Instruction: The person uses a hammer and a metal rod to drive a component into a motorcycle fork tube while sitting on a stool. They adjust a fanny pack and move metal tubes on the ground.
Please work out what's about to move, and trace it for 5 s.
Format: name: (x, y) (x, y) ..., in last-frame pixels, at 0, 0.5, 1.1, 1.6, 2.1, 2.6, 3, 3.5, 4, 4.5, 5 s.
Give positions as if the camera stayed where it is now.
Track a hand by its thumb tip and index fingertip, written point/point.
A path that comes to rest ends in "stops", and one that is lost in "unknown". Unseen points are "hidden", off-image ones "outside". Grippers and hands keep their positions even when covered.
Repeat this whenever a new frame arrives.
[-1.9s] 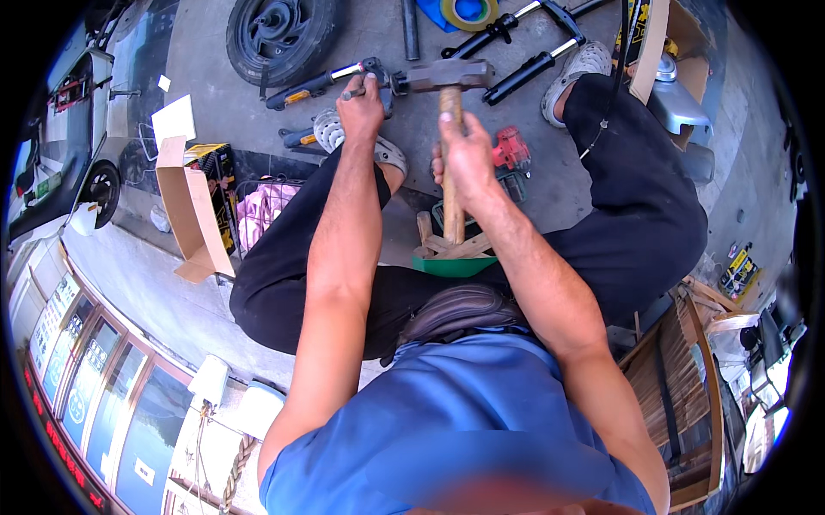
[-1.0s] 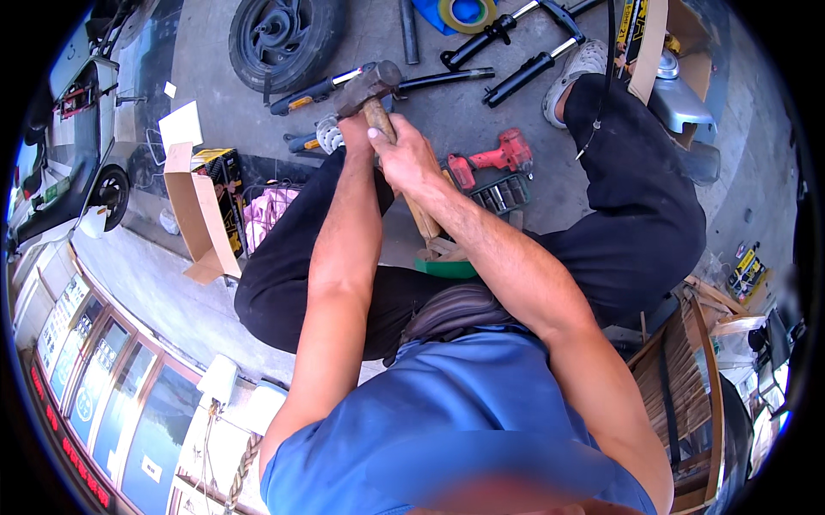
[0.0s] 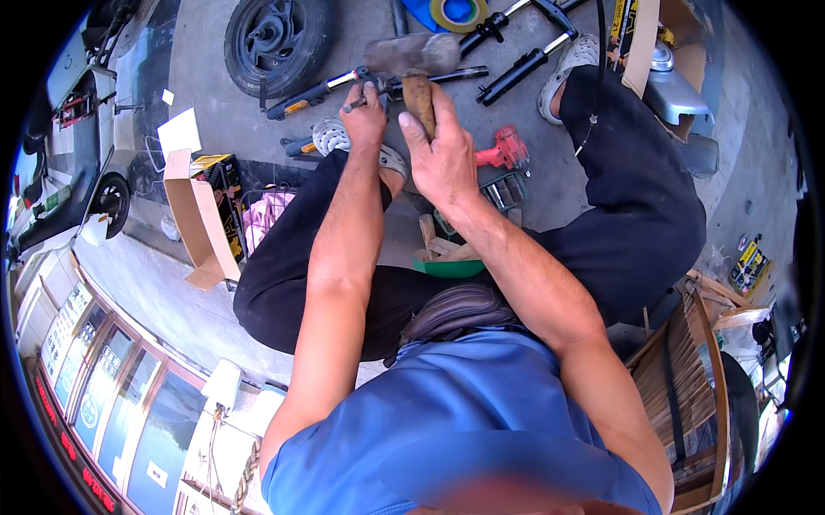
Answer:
wooden-handled hammer: (419, 106) (331, 171) (355, 147) (462, 102) (433, 154) (384, 178) (465, 148) (478, 142) stops
worn grey fork with orange labels: (382, 94) (382, 94) (382, 94) (382, 94) (382, 94) (382, 94) (382, 94) (382, 94) (354, 100) (133, 164) (85, 263)
flat-tipped steel rod: (356, 103) (346, 105) (350, 107) (352, 108) (370, 143) (393, 140) (410, 139) (419, 130) (419, 130) (419, 130) (427, 136)
metal bearing ring: (384, 91) (384, 91) (384, 91) (384, 91) (384, 91) (384, 91) (384, 91) (384, 91) (384, 91) (143, 141) (131, 177)
left hand: (373, 84)/(372, 93) (365, 84)/(367, 90) (365, 87)/(363, 88) (369, 89)/(369, 98) (378, 114)/(381, 118) (367, 114)/(371, 117) (415, 123)/(411, 131) (395, 124)/(375, 108) (371, 141)/(353, 128) (179, 159)/(200, 179) (166, 217)/(194, 218)
right hand: (402, 117)/(423, 81) (347, 177)/(313, 143) (358, 148)/(326, 117) (446, 100)/(464, 70) (420, 142)/(423, 149) (377, 184)/(392, 168) (447, 149)/(451, 150) (429, 140)/(420, 128) (424, 152)/(414, 139) (417, 137)/(414, 128) (427, 135)/(429, 131)

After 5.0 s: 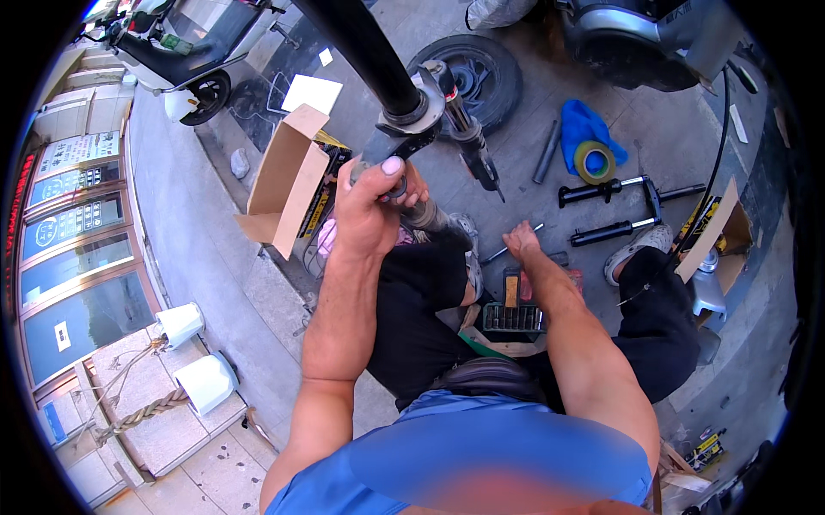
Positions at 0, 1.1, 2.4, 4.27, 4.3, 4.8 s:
worn grey fork with orange labels: (406, 133) (495, 114) (483, 123) (542, 245) (544, 246) (558, 244)
flat-tipped steel rod: (513, 243) (552, 305) (526, 354) (652, 439) (648, 433) (643, 425)
metal bearing ring: (407, 111) (515, 76) (508, 77) (560, 173) (561, 173) (569, 188)
left hand: (390, 165)/(402, 187) (441, 107)/(543, 84) (547, 151)/(511, 97) (558, 261)/(572, 224) (558, 264)/(571, 231) (572, 267)/(583, 230)
right hand: (510, 242)/(511, 239) (628, 298)/(624, 241) (607, 278)/(612, 225) (698, 391)/(703, 352) (703, 395)/(704, 354) (698, 376)/(692, 321)

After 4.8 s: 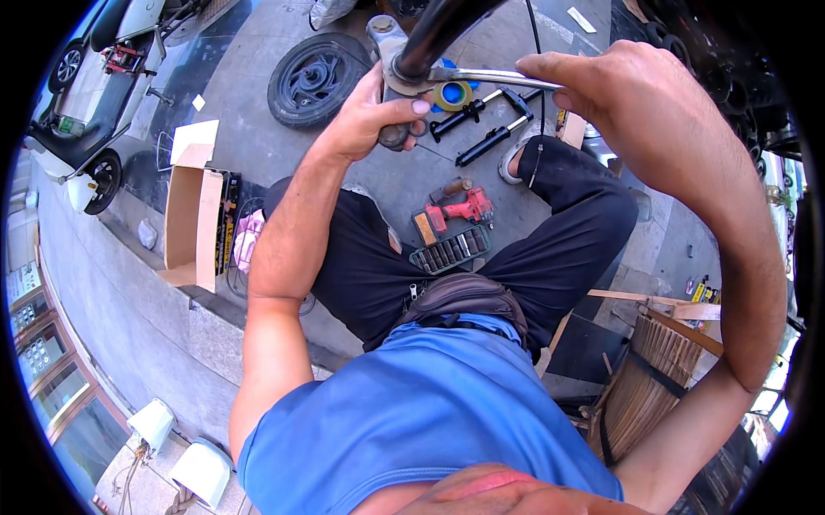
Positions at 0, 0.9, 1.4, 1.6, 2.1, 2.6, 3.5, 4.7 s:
worn grey fork with orange labels: (401, 84) (388, 85) (382, 96) (392, 95) (354, 81) (293, 87) (288, 69) (328, 148)
flat-tipped steel rod: (516, 79) (494, 82) (481, 89) (487, 93) (415, 186) (399, 168) stops
metal bearing ring: (409, 75) (395, 66) (384, 72) (390, 71) (363, 61) (311, 64) outside (530, 110)
left hand: (426, 103)/(427, 86) (410, 92)/(416, 82) (366, 72)/(410, 88) (370, 72)/(419, 84) (352, 74)/(377, 74) (328, 87)/(326, 69) (358, 74)/(309, 48) (341, 165)/(320, 154)
right hand: (574, 93)/(527, 60) (532, 122)/(512, 76) (524, 115)/(496, 81) (521, 122)/(499, 85) (411, 186)/(409, 187) (419, 125)/(434, 115) (382, 4)/outside (525, 117)/(529, 107)

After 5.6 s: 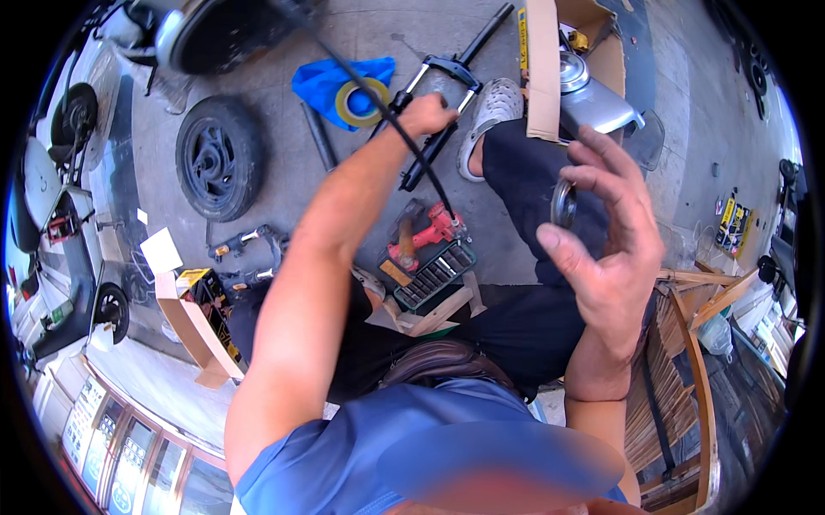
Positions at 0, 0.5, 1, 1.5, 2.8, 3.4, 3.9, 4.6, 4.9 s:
glossy black fork: (451, 73) (438, 88) (226, 278) (222, 375) (235, 380) (227, 410) (161, 390) (177, 349) (193, 354)
metal bearing ring: (562, 203) (518, 262) (357, 189) (85, 381) (246, 334) (236, 352) (171, 305) (201, 272) (205, 274)
left hand: (458, 114)/(441, 107) (444, 80)/(409, 94) (226, 241)/(222, 246) (202, 318)/(222, 313) (223, 304)/(249, 306) (203, 332)/(233, 332) (170, 332)/(189, 327) (191, 289)/(215, 296) (194, 293)/(221, 294)
right hand: (537, 232)/(571, 175) (519, 293)/(528, 236) (351, 211)/(364, 174) (127, 429)/(63, 320) (280, 335)/(221, 323) (256, 353)/(207, 333) (301, 127)/(318, 108) (72, 150)/(61, 115) unknown

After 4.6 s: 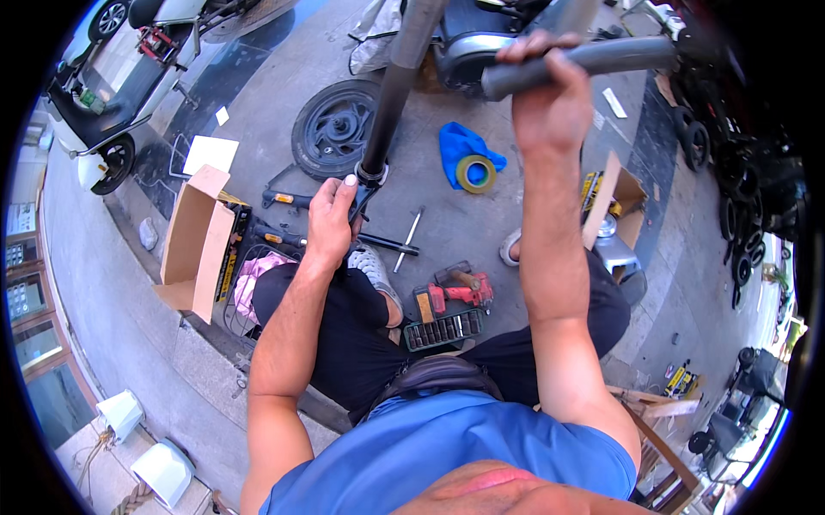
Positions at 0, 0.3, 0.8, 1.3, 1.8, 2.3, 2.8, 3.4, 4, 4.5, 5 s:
glossy black fork: (366, 184) (398, 183) (414, 175) (402, 173) (362, 184) (414, 192) (434, 199) (434, 231) (406, 257) (402, 268) (374, 255)
dark grey metal pipe: (577, 62) (716, 61) (736, 77) (762, 106) (476, 238) (468, 253) stops
metal bearing ring: (371, 173) (406, 173) (422, 169) (412, 166) (364, 166) (418, 177) (441, 188) (438, 225) (403, 264) (398, 273) (373, 260)
left hand: (351, 175)/(352, 200) (385, 174)/(381, 198) (402, 174)/(391, 195) (388, 163)/(378, 188) (371, 197)/(362, 188) (420, 209)/(412, 192) (443, 218)/(434, 199) (439, 254)/(432, 235) (422, 277)/(407, 255) (417, 279)/(404, 261) (397, 272)/(379, 267)
right hand: (544, 65)/(548, 48) (695, 19)/(679, 9) unknown

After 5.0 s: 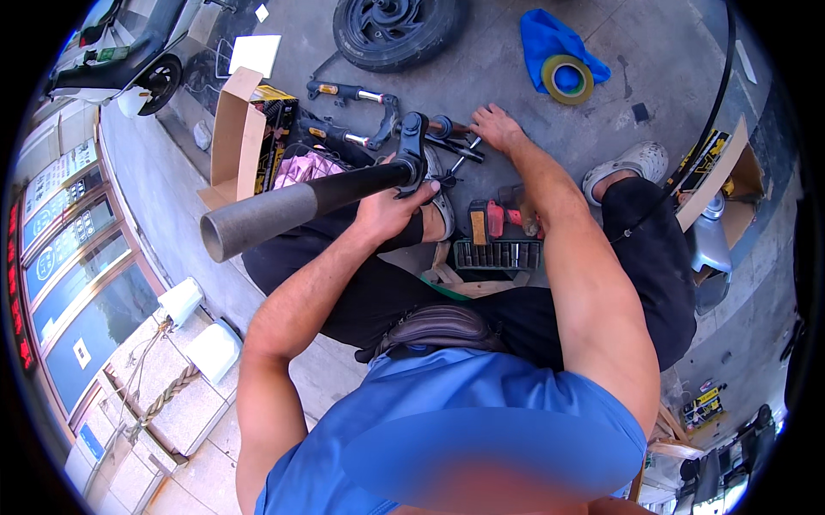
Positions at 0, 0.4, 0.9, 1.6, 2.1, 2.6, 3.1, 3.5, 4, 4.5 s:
glossy black fork: (410, 165) (434, 140) (498, 130) (470, 157) (465, 154) (465, 151) (461, 147) (461, 140) (489, 169) (488, 173)
flat-tipped steel rod: (464, 154) (515, 122) (628, 332) (465, 362) (438, 348) (442, 346) (462, 300) (393, 275) (397, 160) (440, 132)
metal bearing ring: (407, 171) (432, 144) (498, 130) (470, 158) (465, 155) (465, 151) (461, 148) (461, 142) (489, 173) (488, 179)
left hand: (435, 190)/(417, 178) (461, 168)/(451, 163) (509, 158)/(497, 133) (481, 173)/(463, 141) (477, 167)/(459, 139) (473, 164)/(458, 133) (471, 162)/(458, 131) (471, 157)/(451, 131) (493, 192)/(475, 139) (498, 199)/(477, 141)
right hand: (484, 135)/(477, 129) (522, 117)/(521, 113) (595, 155)/(594, 142) (494, 185)/(502, 173) (486, 178)/(493, 167) (483, 165)/(491, 154) (474, 141)/(481, 127) (485, 114)/(484, 107) (612, 106)/(521, 134) (622, 114)/(523, 149)

